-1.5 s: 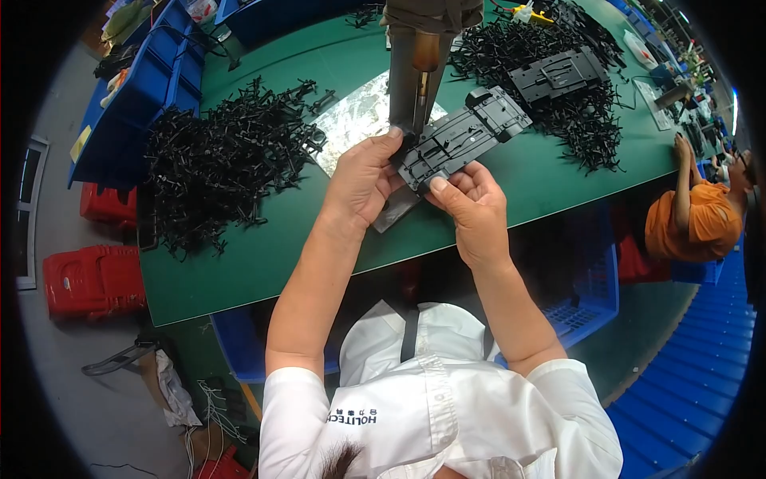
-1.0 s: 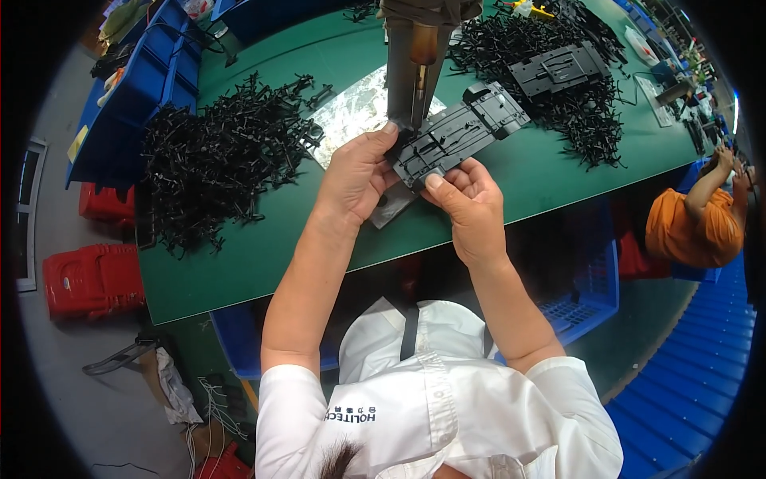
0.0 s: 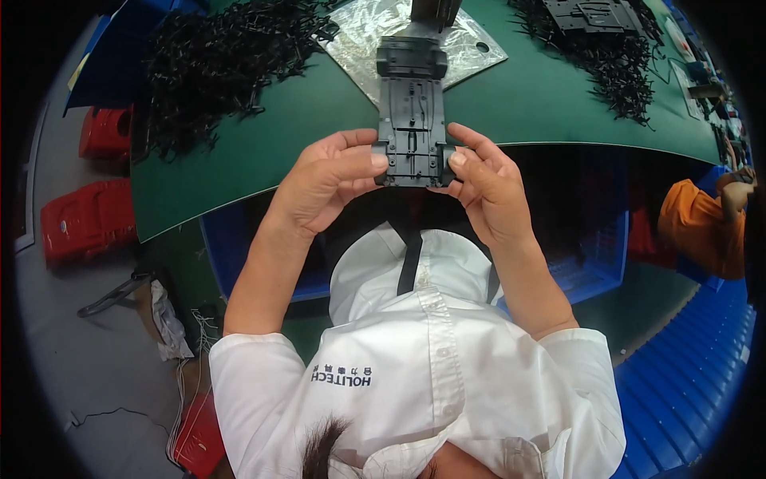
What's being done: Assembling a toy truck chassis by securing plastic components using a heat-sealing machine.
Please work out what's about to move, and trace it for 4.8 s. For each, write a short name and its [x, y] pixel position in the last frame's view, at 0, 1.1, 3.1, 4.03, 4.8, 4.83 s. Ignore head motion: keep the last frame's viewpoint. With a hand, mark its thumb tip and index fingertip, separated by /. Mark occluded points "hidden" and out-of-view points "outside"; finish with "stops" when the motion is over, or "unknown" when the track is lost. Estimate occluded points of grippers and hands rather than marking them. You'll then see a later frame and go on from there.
black plastic toy truck chassis: [412, 116] [399, 46] [388, 27] stops
left hand: [381, 155]/[382, 135] [427, 89]/[396, 78] unknown
right hand: [458, 155]/[452, 130] [472, 59]/[460, 63] [467, 34]/[448, 39] [470, 32]/[453, 39] stops

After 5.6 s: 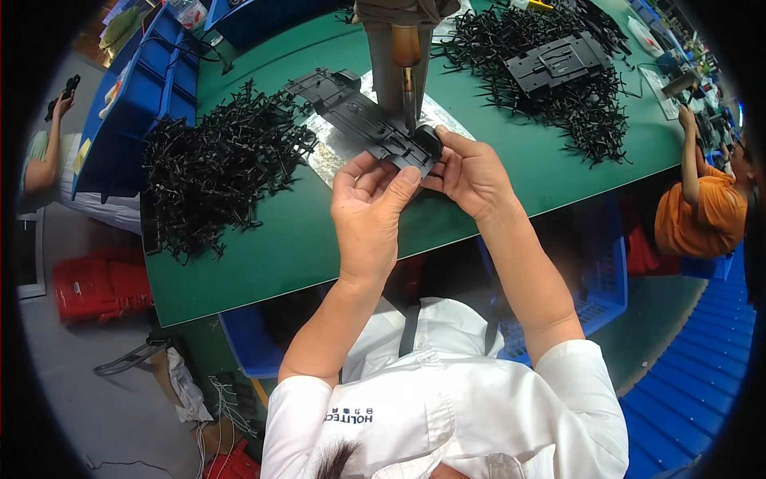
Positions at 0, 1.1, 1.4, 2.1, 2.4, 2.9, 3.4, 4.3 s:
black plastic toy truck chassis: [365, 122] [347, 184] [345, 199] stops
left hand: [413, 170]/[378, 154] [366, 252]/[349, 219] [358, 264]/[345, 233] [363, 266]/[348, 233] stops
right hand: [442, 127]/[426, 133] [423, 198]/[407, 189] [416, 215]/[402, 200] [424, 214]/[407, 201] stops

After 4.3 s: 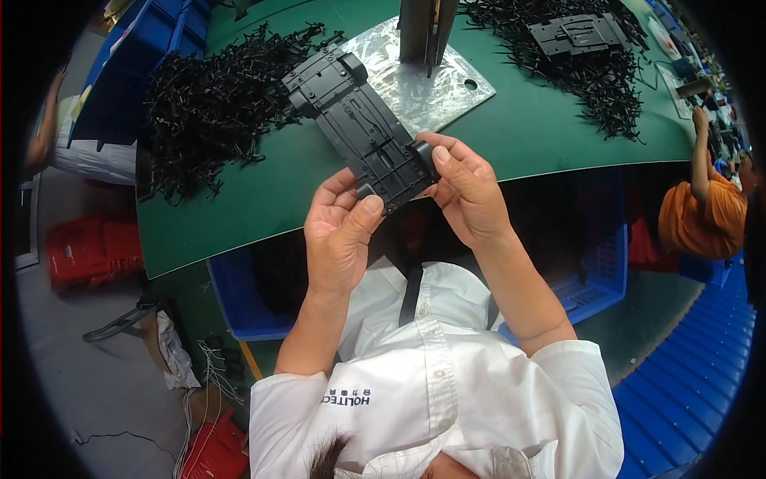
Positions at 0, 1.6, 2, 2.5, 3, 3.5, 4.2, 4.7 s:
black plastic toy truck chassis: [360, 127] [358, 129] [356, 129] [357, 126] [364, 132] [376, 156] [382, 161] [369, 172]
left hand: [373, 199]/[358, 168] [383, 202]/[362, 171] [383, 203]/[362, 171] [383, 201]/[362, 169] [388, 215]/[366, 179] [389, 200]/[370, 168] [374, 202]/[398, 158] [360, 199]/[385, 167]
right hand: [442, 148]/[419, 139] [443, 145]/[421, 137] [443, 145]/[421, 136] [444, 142]/[422, 134] [451, 162]/[430, 147] [419, 276]/[436, 233] [589, 115]/[591, 111] [611, 99]/[608, 95]

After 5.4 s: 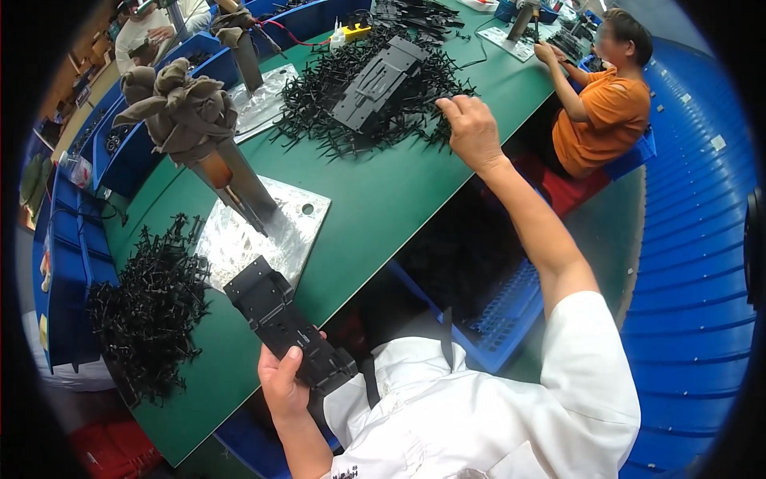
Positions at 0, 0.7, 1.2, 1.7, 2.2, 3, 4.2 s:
black plastic toy truck chassis: [287, 325] [288, 324] [297, 334] [318, 352] [327, 354] [331, 347] [337, 349]
small black plastic axle piece: hidden [438, 107] [387, 171] [303, 320] [313, 325] [316, 323] [328, 334]
left hand: [298, 350]/[290, 319] [297, 346]/[292, 318] [305, 353]/[294, 321] [319, 364]/[312, 333] [335, 364]/[326, 336] [343, 364]/[337, 341] [351, 371]/[342, 354]
right hand: [453, 120]/[437, 113] [455, 106]/[446, 87] [405, 180]/[402, 157] [339, 307]/[316, 317] [343, 328]/[334, 327] [339, 319]/[327, 313] [349, 324]/[332, 322]

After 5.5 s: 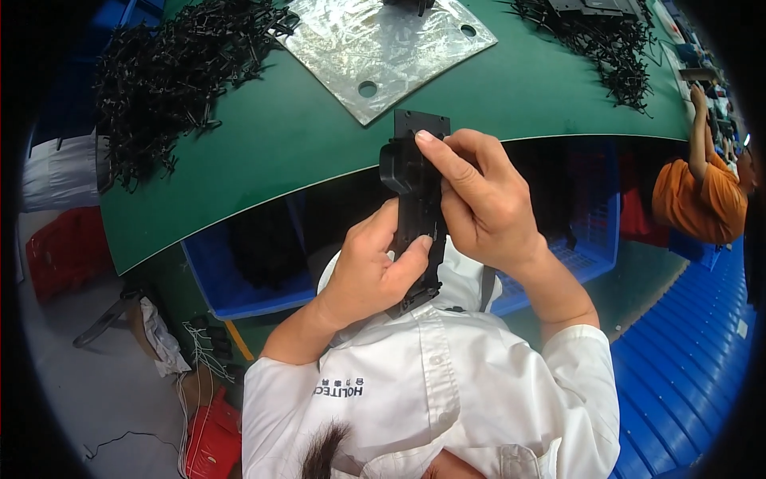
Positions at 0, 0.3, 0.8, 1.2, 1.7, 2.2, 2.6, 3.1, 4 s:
black plastic toy truck chassis: [416, 213] [415, 218] [416, 219] [416, 218] [412, 220] [402, 223] [401, 219] [403, 218] [406, 213]
left hand: [424, 243]/[429, 213] [422, 243]/[427, 213] [423, 246]/[428, 219] [422, 245]/[427, 221] [420, 241]/[428, 207] [406, 208]/[410, 197] [394, 186]/[403, 197] [405, 192]/[405, 191] [415, 214]/[405, 201]
right hand: [457, 179]/[430, 136] [447, 183]/[423, 140] [433, 194]/[424, 140] [431, 192]/[422, 137] [425, 183]/[415, 139] [413, 176]/[409, 142] [440, 175]/[439, 149] [443, 175]/[441, 158] [447, 194]/[443, 167]

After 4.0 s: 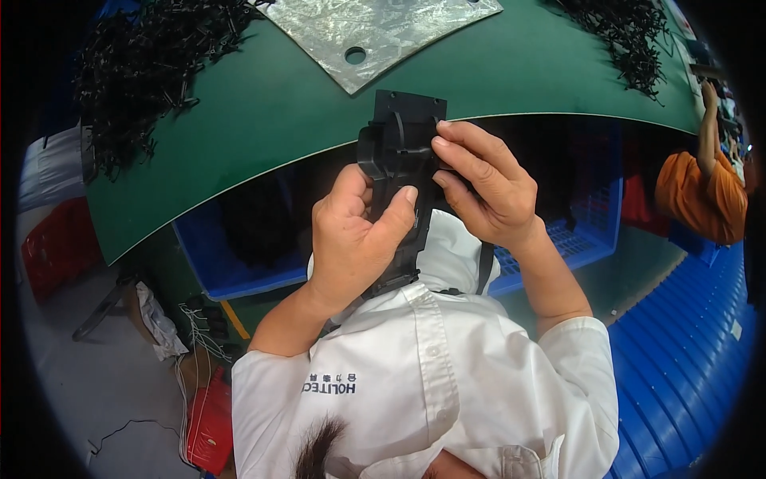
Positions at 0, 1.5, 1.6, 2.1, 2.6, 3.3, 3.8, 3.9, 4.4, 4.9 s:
black plastic toy truck chassis: [399, 192] [394, 200] [393, 199] [393, 196] [385, 195] [385, 195] [410, 200] [431, 199] [465, 219] [450, 199]
small black plastic axle piece: [413, 150] [411, 165] [411, 164] [410, 162] [402, 160] [390, 158] [430, 156] [463, 163] hidden hidden
left hand: [409, 192]/[398, 179] [407, 209]/[385, 196] [405, 209]/[385, 196] [407, 203]/[385, 191] [399, 200]/[381, 189] [395, 192]/[376, 184] [424, 219]/[413, 188] [436, 231]/[429, 175] [451, 187]/[443, 145] [408, 122]/[430, 112]
right hand: [445, 171]/[440, 142] [435, 185]/[433, 156] [433, 185]/[433, 156] [437, 178]/[431, 151] [431, 173]/[425, 149] [420, 180]/[416, 148] [412, 216]/[448, 148] [420, 220]/[474, 139] [501, 170]/[504, 125] [496, 145]/[472, 113]

